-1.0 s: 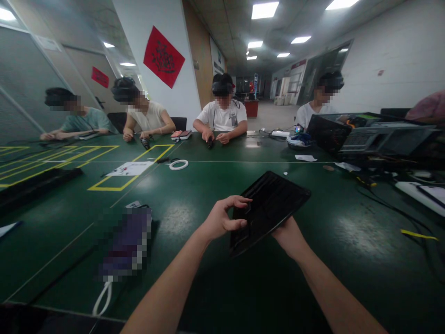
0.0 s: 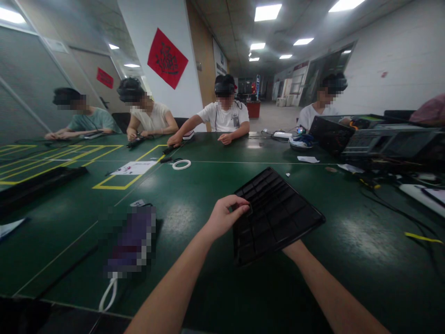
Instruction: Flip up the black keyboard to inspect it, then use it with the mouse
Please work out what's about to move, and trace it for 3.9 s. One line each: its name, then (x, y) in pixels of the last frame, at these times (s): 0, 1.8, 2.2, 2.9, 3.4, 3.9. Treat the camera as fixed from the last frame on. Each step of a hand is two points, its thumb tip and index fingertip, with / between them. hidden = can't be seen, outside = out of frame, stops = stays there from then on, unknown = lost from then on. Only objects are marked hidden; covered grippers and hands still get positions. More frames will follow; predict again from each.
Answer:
black keyboard-like grid panel: (274, 215) (174, 176) (168, 181) stops
small black mouse: hidden (262, 209) (261, 209) (280, 199) (357, 199) (356, 203)
left hand: (248, 208)/(249, 207) (180, 179)/(172, 179) (177, 178)/(167, 179) (217, 205)/(219, 206) (218, 203)/(220, 204) (219, 206)/(215, 205)
right hand: (263, 208)/(261, 197) (260, 213)/(261, 204) (260, 213)/(260, 203) (277, 202)/(279, 194) (351, 201)/(363, 196) (351, 206)/(367, 200)

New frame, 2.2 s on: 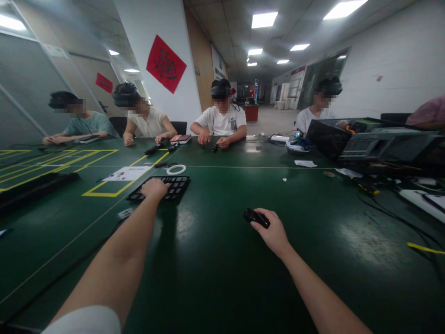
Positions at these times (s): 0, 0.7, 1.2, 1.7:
small black mouse: (257, 218) (276, 208) (357, 206) (356, 211)
left hand: (170, 185)/(159, 186) (211, 213)/(213, 214) (211, 212)/(214, 213) (213, 215)/(209, 214)
right hand: (255, 222)/(255, 211) (272, 212)/(275, 202) (350, 208)/(363, 203) (350, 214)/(367, 207)

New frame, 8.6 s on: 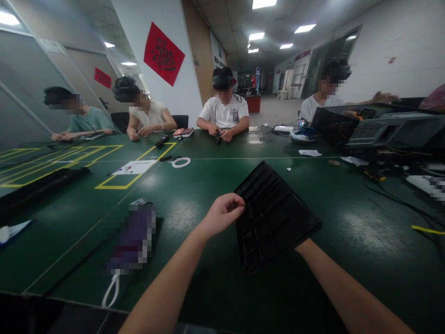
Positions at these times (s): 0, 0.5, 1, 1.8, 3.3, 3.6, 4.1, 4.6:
black keyboard-like grid panel: (273, 215) (265, 214) (261, 214) (179, 183) stops
small black mouse: hidden hidden hidden (261, 209) (372, 207) stops
left hand: (243, 208)/(243, 208) (254, 218)/(250, 205) (249, 210)/(243, 206) (200, 177)/(193, 179) (248, 217)/(253, 215) (237, 201)/(240, 204) (254, 210)/(258, 211) (192, 177)/(191, 180)

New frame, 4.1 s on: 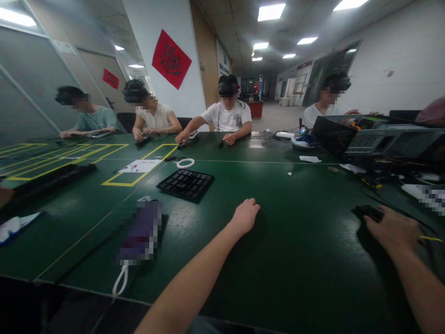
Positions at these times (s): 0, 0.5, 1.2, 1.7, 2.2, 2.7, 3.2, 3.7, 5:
black keyboard-like grid panel: (186, 184) (186, 184) (186, 184) (187, 184) (191, 183) (229, 163) (257, 180) (263, 183) (272, 191)
small black mouse: (370, 213) (370, 213) (370, 213) (370, 213) (367, 211) (303, 190) (271, 203) (268, 201) (273, 222)
left hand: (256, 211)/(259, 212) (197, 177)/(196, 180) (182, 183)/(179, 186) (179, 195)/(183, 189) (192, 191)/(190, 187) (221, 171)/(219, 175) (250, 197)/(249, 200) (256, 202)/(254, 196) (256, 211)/(258, 201)
right hand: (365, 214)/(378, 210) (365, 214)/(377, 210) (364, 213)/(375, 208) (363, 213)/(375, 209) (363, 213)/(375, 208) (300, 196)/(302, 186) (271, 208)/(266, 198) (269, 211)/(262, 203) (270, 209)/(267, 209)

